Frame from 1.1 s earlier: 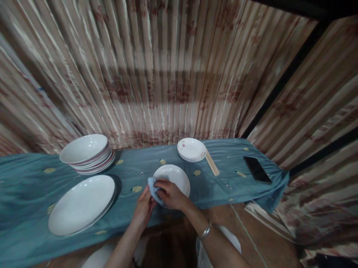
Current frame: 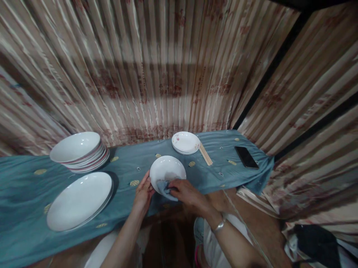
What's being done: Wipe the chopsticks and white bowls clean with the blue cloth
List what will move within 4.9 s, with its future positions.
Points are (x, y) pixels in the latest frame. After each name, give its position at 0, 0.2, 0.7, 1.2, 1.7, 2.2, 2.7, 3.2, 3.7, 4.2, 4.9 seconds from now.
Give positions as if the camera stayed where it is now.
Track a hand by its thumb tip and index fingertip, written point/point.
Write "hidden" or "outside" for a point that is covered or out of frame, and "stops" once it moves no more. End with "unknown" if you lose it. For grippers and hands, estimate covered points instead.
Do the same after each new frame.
white bowl: (168, 176) (168, 176) (170, 177) (166, 180) (160, 180) (159, 185) (160, 184) (161, 183) (162, 181) stops
blue cloth: (164, 188) (157, 189) (154, 168) (178, 173) (179, 183) (170, 173) (149, 187) (169, 196) (165, 167) (148, 188) (162, 192)
left hand: (153, 177)/(151, 171) (153, 178)/(151, 171) (156, 178)/(153, 171) (151, 182)/(148, 175) (145, 186)/(143, 178) (152, 197)/(146, 182) (152, 196)/(146, 181) (153, 198)/(147, 182) (154, 193)/(148, 180) (151, 193)/(145, 180) (150, 192)/(145, 180)
right hand: (171, 192)/(166, 190) (162, 191)/(154, 181) (159, 167)/(154, 161) (180, 169)/(182, 168) (180, 180)/(182, 181) (173, 175)/(171, 175) (150, 185)/(146, 179) (173, 197)/(168, 196) (166, 175)/(163, 166) (148, 188)/(145, 186) (164, 197)/(161, 195)

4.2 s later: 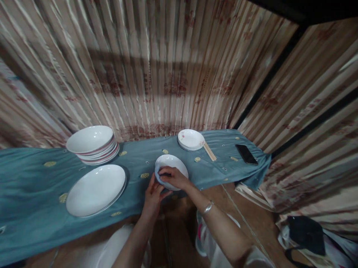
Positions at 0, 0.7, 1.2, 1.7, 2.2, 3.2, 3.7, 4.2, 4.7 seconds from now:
blue cloth: (161, 178) (172, 183) (159, 165) (176, 165) (170, 180) (168, 181) (157, 171) (173, 156) (181, 166)
right hand: (161, 178)/(157, 176) (175, 186)/(171, 185) (161, 170)/(156, 161) (176, 171)/(171, 168) (173, 184)/(168, 185) (171, 186)/(167, 185) (164, 175)/(155, 168) (176, 154)/(172, 150) (187, 166)/(187, 167)

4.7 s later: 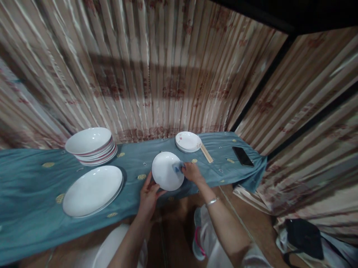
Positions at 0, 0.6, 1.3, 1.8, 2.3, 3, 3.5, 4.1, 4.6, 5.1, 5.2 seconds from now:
blue cloth: (178, 167) (165, 181) (166, 167) (162, 183) (156, 179) (171, 187) (167, 161) (177, 171) (166, 172) (173, 171) (172, 174)
left hand: (161, 183)/(152, 171) (160, 179)/(150, 168) (161, 181)/(152, 170) (158, 177)/(152, 170) (152, 175)/(154, 171) (160, 179)/(153, 170) stops
right hand: (183, 167)/(184, 169) (171, 183)/(168, 184) (171, 169)/(167, 162) (164, 182)/(159, 182) (157, 182)/(152, 179) (174, 187)/(166, 187) (162, 172)/(158, 162) (174, 178)/(171, 170) (164, 181)/(157, 170) (172, 178)/(168, 166) (172, 182)/(167, 171)

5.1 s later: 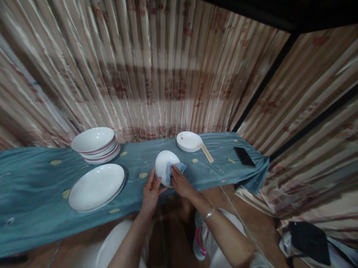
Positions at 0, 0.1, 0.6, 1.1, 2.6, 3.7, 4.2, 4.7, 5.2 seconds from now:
blue cloth: (173, 170) (173, 174) (164, 173) (172, 155) (169, 159) (166, 176) (169, 163) (176, 175) (167, 183)
right hand: (172, 177)/(168, 166) (172, 181)/(168, 170) (165, 180)/(156, 168) (171, 160)/(169, 149) (163, 171)/(161, 158) (168, 184)/(158, 175) (168, 170)/(165, 159) (177, 182)/(172, 172) (169, 185)/(159, 184)

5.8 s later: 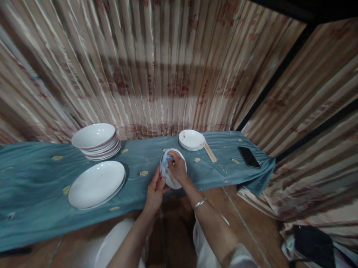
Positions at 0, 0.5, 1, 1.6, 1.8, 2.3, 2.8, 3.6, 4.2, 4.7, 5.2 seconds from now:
blue cloth: (167, 160) (179, 169) (170, 184) (169, 166) (175, 158) (181, 173) (168, 176) (180, 163) (172, 181) (165, 183) (178, 170)
left hand: (166, 176)/(160, 166) (165, 175)/(158, 166) (165, 175)/(159, 166) (170, 175)/(162, 165) (170, 176)/(162, 166) (169, 175)/(160, 166) (169, 175)/(160, 166) (169, 176)/(160, 166) (167, 175)/(159, 166) (163, 175)/(154, 166) (166, 175)/(155, 158)
right hand: (169, 159)/(166, 154) (181, 169)/(177, 166) (172, 183)/(167, 181) (170, 165)/(167, 159) (175, 161)/(171, 154) (182, 178)/(178, 176) (171, 177)/(163, 173) (178, 172)/(175, 161) (175, 184)/(170, 186) (169, 185)/(163, 180) (180, 172)/(174, 169)

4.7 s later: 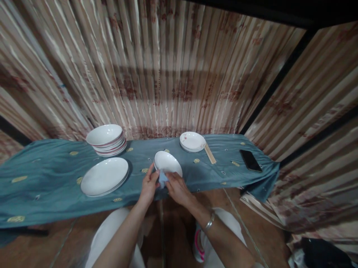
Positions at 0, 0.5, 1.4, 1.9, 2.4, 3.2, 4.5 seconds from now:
white bowl: (168, 167) (167, 166) (168, 157) (167, 162) (165, 161) stops
blue cloth: (163, 179) (175, 168) (181, 145) (172, 147) (173, 149) (171, 154) (173, 160)
left hand: (161, 171)/(154, 164) (164, 172)/(155, 156) (164, 158)/(162, 158) (159, 158)/(160, 159) (156, 159)/(157, 160) (154, 159)/(153, 161) (155, 159)/(155, 161)
right hand: (166, 181)/(161, 176) (176, 169)/(171, 167) (182, 153)/(179, 143) (169, 154)/(169, 143) (174, 154)/(174, 144) (172, 158)/(175, 150) (173, 163)/(177, 155)

